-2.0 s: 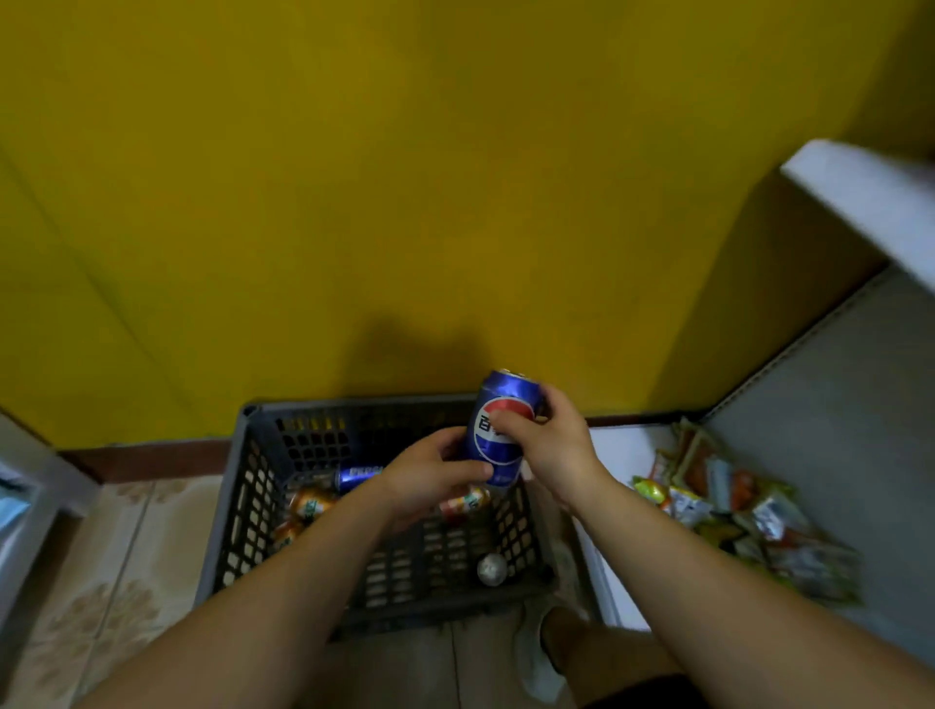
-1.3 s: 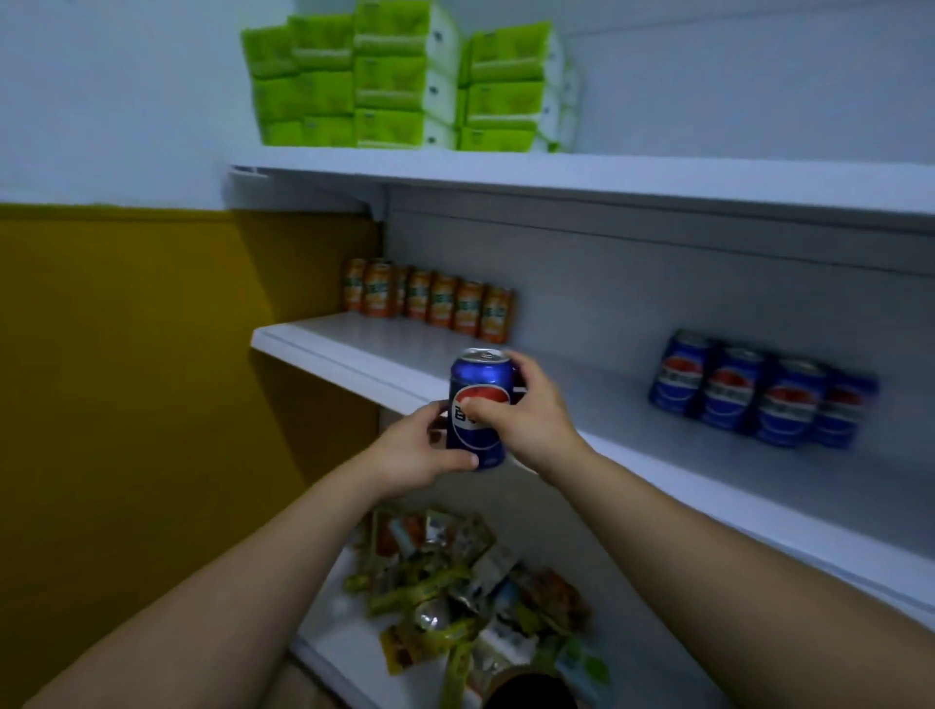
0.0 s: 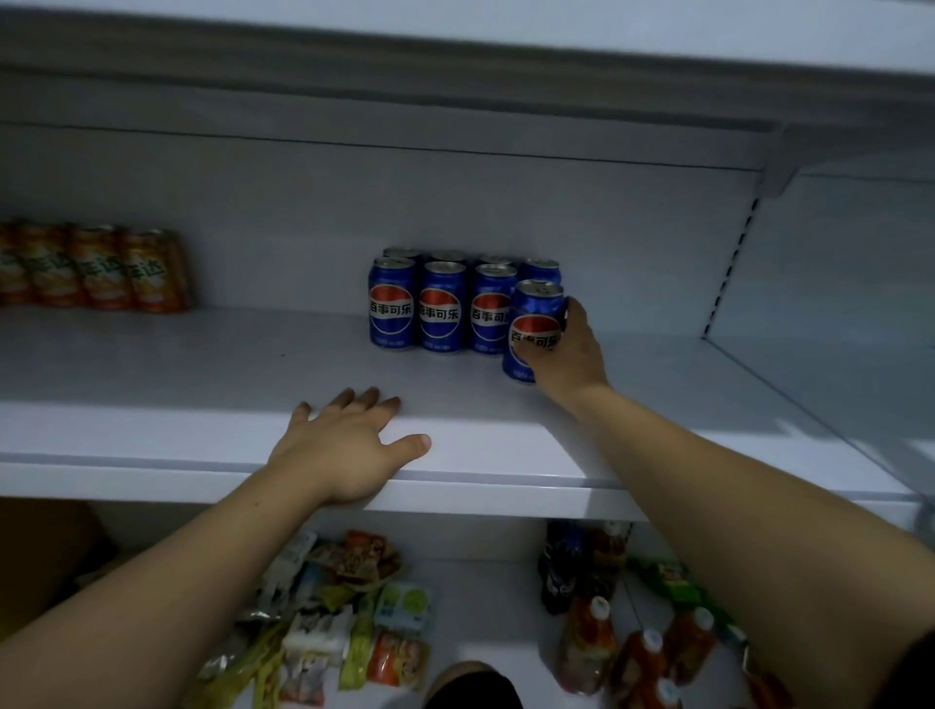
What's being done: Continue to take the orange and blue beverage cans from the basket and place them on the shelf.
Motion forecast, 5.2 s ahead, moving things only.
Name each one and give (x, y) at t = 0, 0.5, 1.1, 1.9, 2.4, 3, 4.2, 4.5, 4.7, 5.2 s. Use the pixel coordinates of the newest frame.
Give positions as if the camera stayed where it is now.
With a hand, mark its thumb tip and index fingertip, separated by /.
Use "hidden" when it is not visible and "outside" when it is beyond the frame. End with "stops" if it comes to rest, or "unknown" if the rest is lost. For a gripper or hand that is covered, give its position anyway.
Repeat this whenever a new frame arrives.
blue Pepsi can: (535, 330) (545, 313) (541, 309) (525, 341) hidden hidden hidden hidden hidden hidden
left hand: (424, 430)/(403, 389) (426, 429)/(404, 388) (425, 434)/(403, 388) outside unknown
right hand: (515, 335)/(548, 301) (528, 325)/(570, 287) (515, 320)/(561, 279) outside outside outside outside outside unknown

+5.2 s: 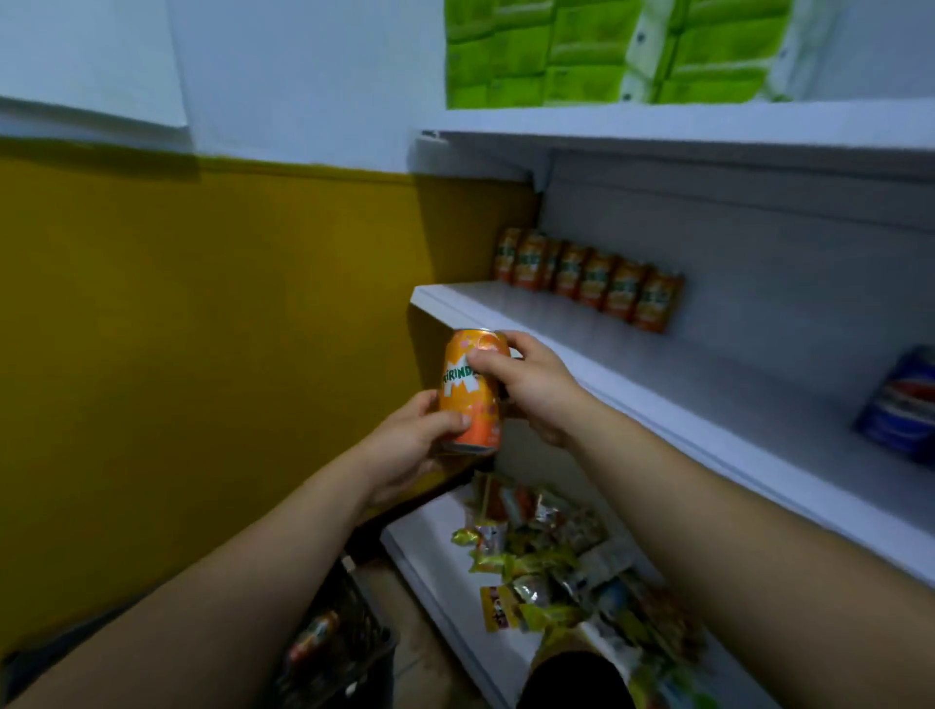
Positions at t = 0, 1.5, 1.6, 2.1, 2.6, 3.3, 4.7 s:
orange Mirinda can: (472, 390) (615, 314) (606, 311) (556, 279) (552, 272) stops
left hand: (467, 423)/(468, 400) (559, 341)/(545, 325) (547, 334)/(535, 319) (547, 332)/(538, 316) (545, 332)/(538, 315) (542, 332)/(534, 317) outside/(145, 694)
right hand: (465, 357)/(478, 340) (596, 316)/(644, 272) (590, 319)/(637, 271) (537, 286)/(581, 254) (539, 285)/(580, 257) (529, 296)/(551, 280) (186, 636)/(212, 603)

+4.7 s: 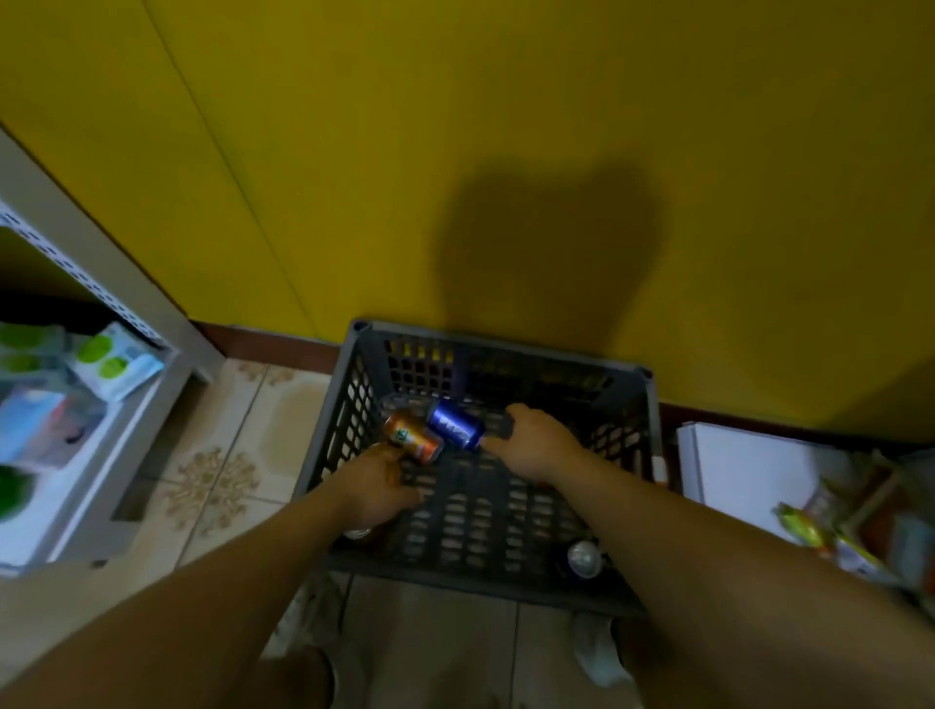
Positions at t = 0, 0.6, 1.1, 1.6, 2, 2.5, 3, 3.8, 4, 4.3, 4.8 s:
blue Pepsi can: (456, 425) (453, 423) (466, 424) (582, 386) hidden hidden hidden hidden hidden hidden hidden
left hand: (420, 493)/(430, 472) (439, 435)/(436, 421) (446, 444)/(452, 401) (561, 447)/(561, 387) unknown
right hand: (480, 436)/(510, 407) (456, 447)/(480, 414) (467, 428)/(483, 408) (590, 373)/(625, 331) unknown

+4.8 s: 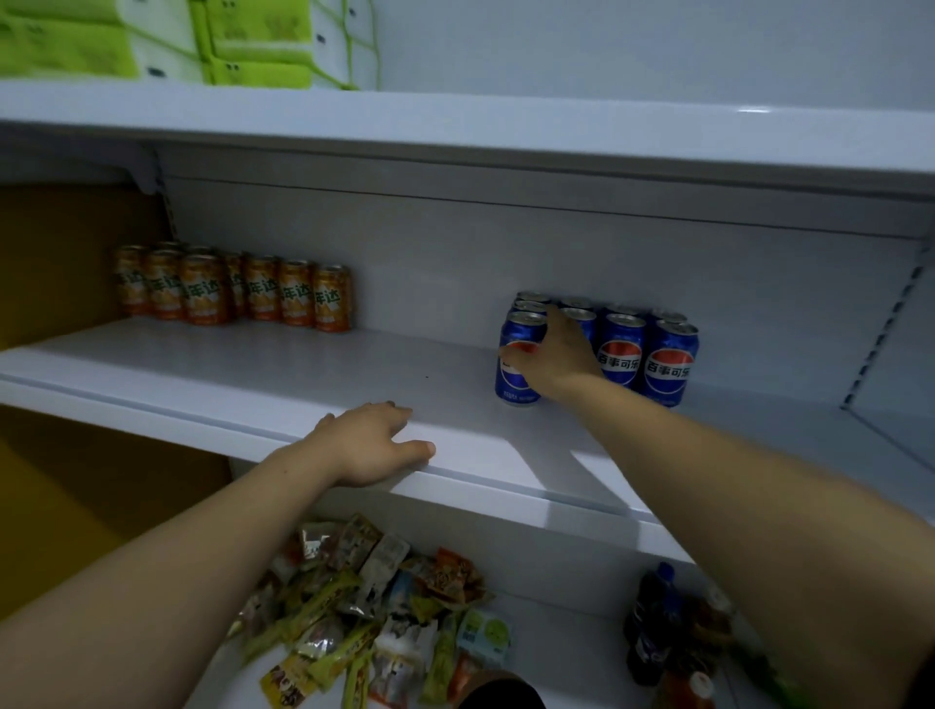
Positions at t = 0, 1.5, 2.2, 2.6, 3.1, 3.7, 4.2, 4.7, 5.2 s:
orange Mirinda can: outside outside outside outside outside (255, 412) (331, 361) (272, 321) (244, 299)
left hand: (435, 440)/(413, 401) outside outside outside outside (263, 472)/(250, 438) (279, 400)/(275, 384) (233, 379)/(222, 360) (230, 376)/(222, 355)
right hand: (501, 346)/(541, 306) outside outside outside outside (219, 408)/(268, 355) (307, 359)/(341, 313) (254, 337)/(296, 283) (229, 311)/(270, 273)

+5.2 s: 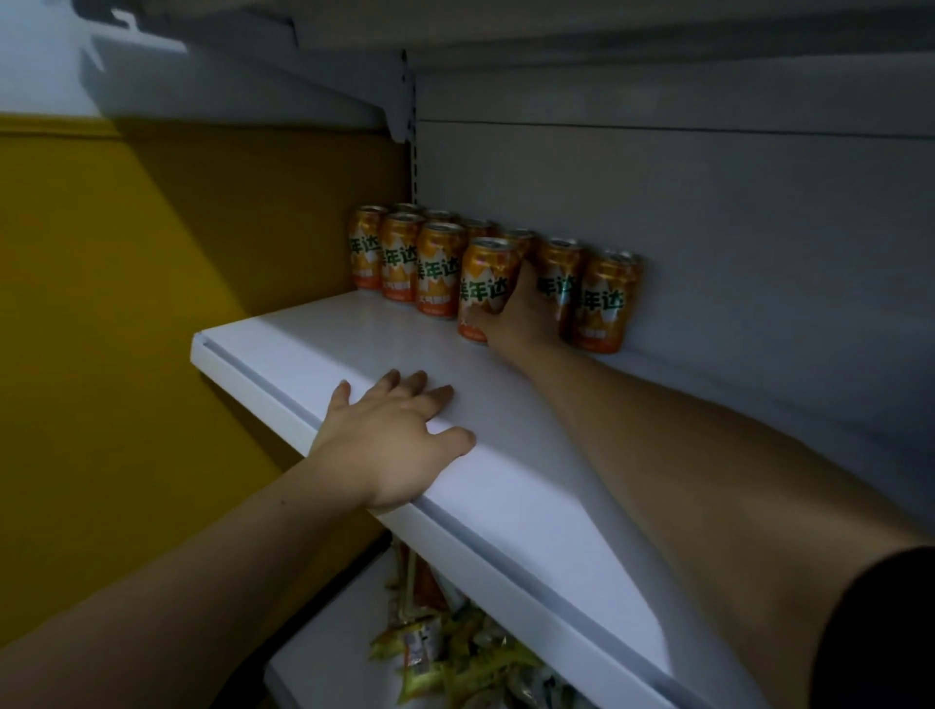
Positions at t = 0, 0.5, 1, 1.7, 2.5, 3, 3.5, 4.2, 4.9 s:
left hand: (470, 419)/(457, 374) (470, 422)/(456, 376) (386, 518)/(344, 427) unknown
right hand: (467, 305)/(523, 256) (455, 298)/(516, 265) (409, 367)/(461, 314) outside outside outside outside unknown

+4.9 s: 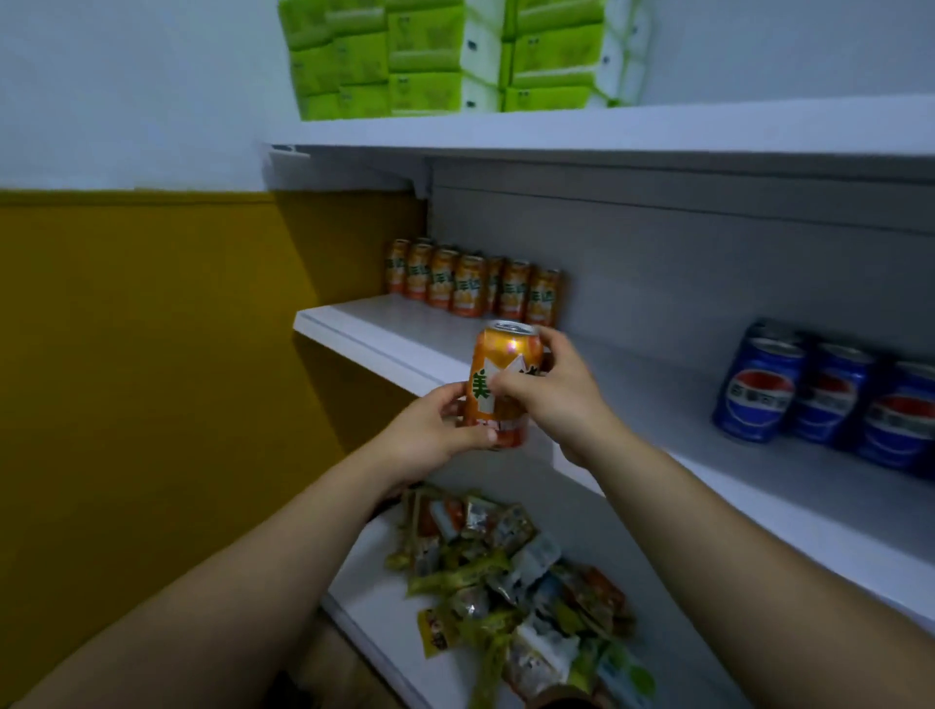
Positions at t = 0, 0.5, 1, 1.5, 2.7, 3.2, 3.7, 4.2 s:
orange Mirinda can: (503, 383) (556, 349) (510, 307) (498, 293) (478, 302) stops
left hand: (504, 434)/(496, 393) (501, 373)/(482, 359) (490, 364)/(471, 344) (489, 361)/(472, 340) (147, 699)/(123, 640) outside outside outside
right hand: (486, 378)/(516, 328) (538, 347)/(570, 311) (488, 324)/(531, 279) (488, 307)/(519, 284) (193, 555)/(230, 491) (177, 686)/(206, 645) outside outside

